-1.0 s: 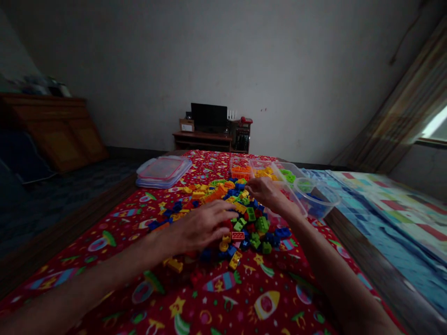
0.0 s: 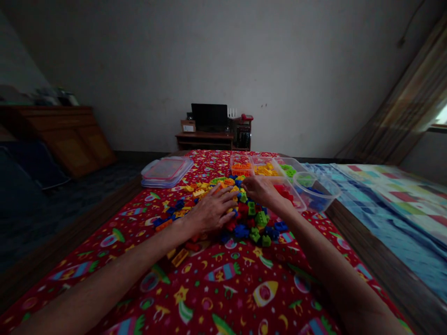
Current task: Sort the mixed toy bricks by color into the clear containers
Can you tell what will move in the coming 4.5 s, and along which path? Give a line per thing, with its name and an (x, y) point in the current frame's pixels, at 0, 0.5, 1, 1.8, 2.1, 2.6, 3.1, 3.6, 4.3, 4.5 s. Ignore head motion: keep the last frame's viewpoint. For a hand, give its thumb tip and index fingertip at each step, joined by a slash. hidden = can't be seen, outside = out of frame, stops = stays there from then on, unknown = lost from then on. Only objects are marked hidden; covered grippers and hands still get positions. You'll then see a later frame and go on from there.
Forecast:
long yellow brick: (180, 258) (180, 258) (189, 257) (198, 262) stops
left hand: (234, 214)/(237, 208) (201, 203)/(207, 196) (187, 250)/(178, 212) (231, 191)/(225, 174) (224, 181)/(222, 173) (224, 192)/(229, 194) (230, 212)/(232, 208) (227, 204)/(234, 197) (235, 190)/(233, 180) (234, 191)/(234, 184)
right hand: (246, 187)/(246, 193) (254, 190)/(250, 194) (250, 190)/(248, 196) (255, 191)/(250, 194) (249, 199)/(247, 202) (252, 189)/(253, 192) (250, 207)/(248, 205) (245, 208)/(242, 204) (234, 198)/(227, 191) (233, 200)/(228, 198)

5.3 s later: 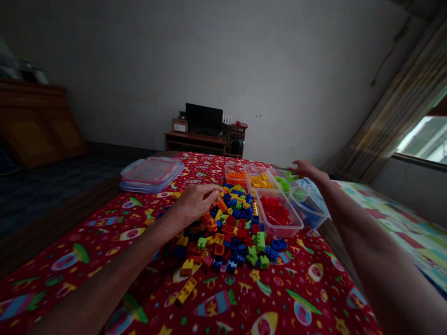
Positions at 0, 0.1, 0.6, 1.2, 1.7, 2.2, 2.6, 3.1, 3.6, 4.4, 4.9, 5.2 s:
orange brick: hidden hidden hidden (217, 204) (209, 196) (224, 194) (223, 199) (246, 181) (236, 173) hidden hidden hidden
left hand: (218, 192)/(224, 191) (218, 192)/(224, 192) (217, 191)/(222, 191) (209, 204)/(216, 198) (206, 199)/(219, 184) (220, 192)/(219, 177) (221, 192)/(225, 192) (204, 203)/(211, 195) (201, 203)/(211, 192) (202, 202)/(206, 198) (219, 207)/(226, 196) (221, 209)/(226, 201)
right hand: (287, 166)/(289, 165) (286, 167)/(287, 166) (267, 171)/(260, 173) (234, 213)/(230, 217) (218, 215)/(220, 211) (223, 196)/(223, 192) (216, 206)/(215, 195) (241, 186)/(238, 181) unknown

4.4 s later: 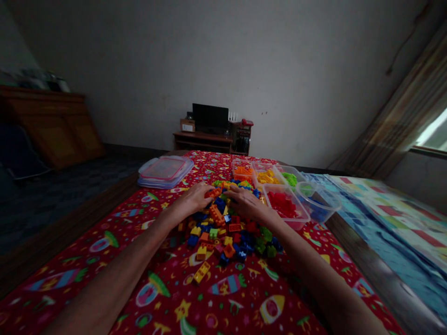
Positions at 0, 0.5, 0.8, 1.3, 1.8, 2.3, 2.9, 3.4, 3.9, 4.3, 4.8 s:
blue brick: hidden hidden hidden hidden hidden hidden hidden (243, 198) (244, 198) (285, 173) hidden
left hand: (212, 196)/(215, 193) (228, 200)/(234, 190) (230, 203)/(234, 196) (229, 202)/(232, 194) (229, 202)/(233, 195) (229, 203)/(233, 196) (231, 207)/(234, 204) (233, 201)/(235, 182) (241, 196)/(233, 182) (249, 206)/(250, 204) (276, 269)/(282, 261)
right hand: (232, 202)/(224, 196) (250, 192)/(242, 185) (241, 198)/(234, 192) (242, 197)/(238, 193) (266, 166)/(266, 162) (255, 194)/(253, 200) (253, 204)/(245, 200) (246, 203)/(242, 200) (239, 203)/(231, 199) (283, 176)/(279, 170) (300, 171)/(297, 170)

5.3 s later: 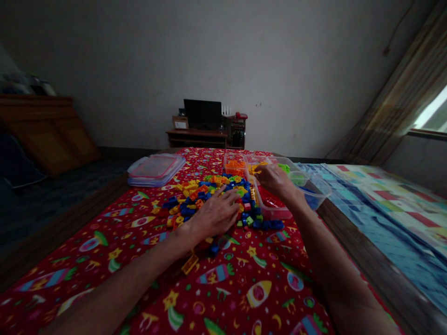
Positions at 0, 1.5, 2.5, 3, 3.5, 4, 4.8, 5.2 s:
blue brick: hidden hidden (248, 187) (308, 175) hidden hidden hidden hidden
blue brick: hidden hidden hidden hidden hidden hidden (223, 193) (274, 162)
left hand: (237, 214)/(239, 213) (211, 209)/(217, 204) (213, 208)/(217, 202) (210, 207)/(217, 204) (207, 203)/(213, 200) (213, 196)/(216, 198) (222, 193)/(217, 189) (216, 185)/(214, 192)
right hand: (258, 175)/(256, 179) (264, 179)/(266, 184) (250, 190)/(250, 190) (308, 171)/(306, 167) (255, 184)/(253, 188) (250, 200)/(245, 200) (227, 200)/(221, 195) (275, 166)/(272, 162)

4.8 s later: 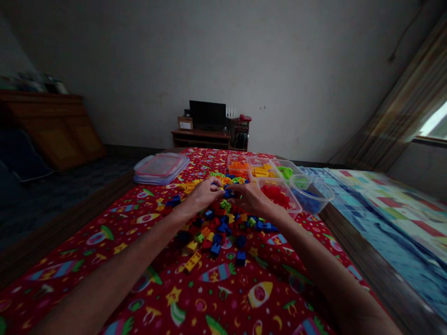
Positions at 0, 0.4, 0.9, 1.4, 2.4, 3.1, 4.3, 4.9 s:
pile of mixed toy bricks: (225, 215) (225, 215) (221, 209) (217, 206) (218, 211) (217, 203) (217, 212) (217, 212)
blue brick: (227, 193) (278, 164) hidden hidden hidden hidden hidden hidden
left hand: (226, 193)/(221, 188) (220, 185)/(218, 191) (272, 272)/(279, 255) (250, 223)/(249, 221) (239, 200)/(238, 202) (218, 247)/(234, 244) (219, 193)/(221, 190) (219, 184)/(219, 179)
right hand: (230, 200)/(224, 194) (278, 169)/(276, 164) (292, 166)/(289, 165) (279, 170)/(277, 173) (271, 178)/(270, 182) (259, 184)/(258, 189) (236, 197)/(233, 195) (230, 190)/(224, 188)

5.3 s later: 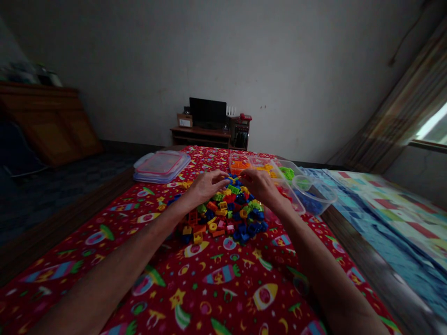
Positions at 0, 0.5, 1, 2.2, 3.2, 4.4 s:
left hand: (231, 183)/(230, 179) (230, 201)/(229, 198) (222, 201)/(224, 198) (207, 200)/(212, 197) (224, 185)/(223, 172) (208, 177)/(210, 175)
right hand: (243, 180)/(240, 181) (268, 176)/(265, 176) (235, 198)/(234, 200) (275, 176)/(274, 175) (225, 190)/(225, 182) unknown

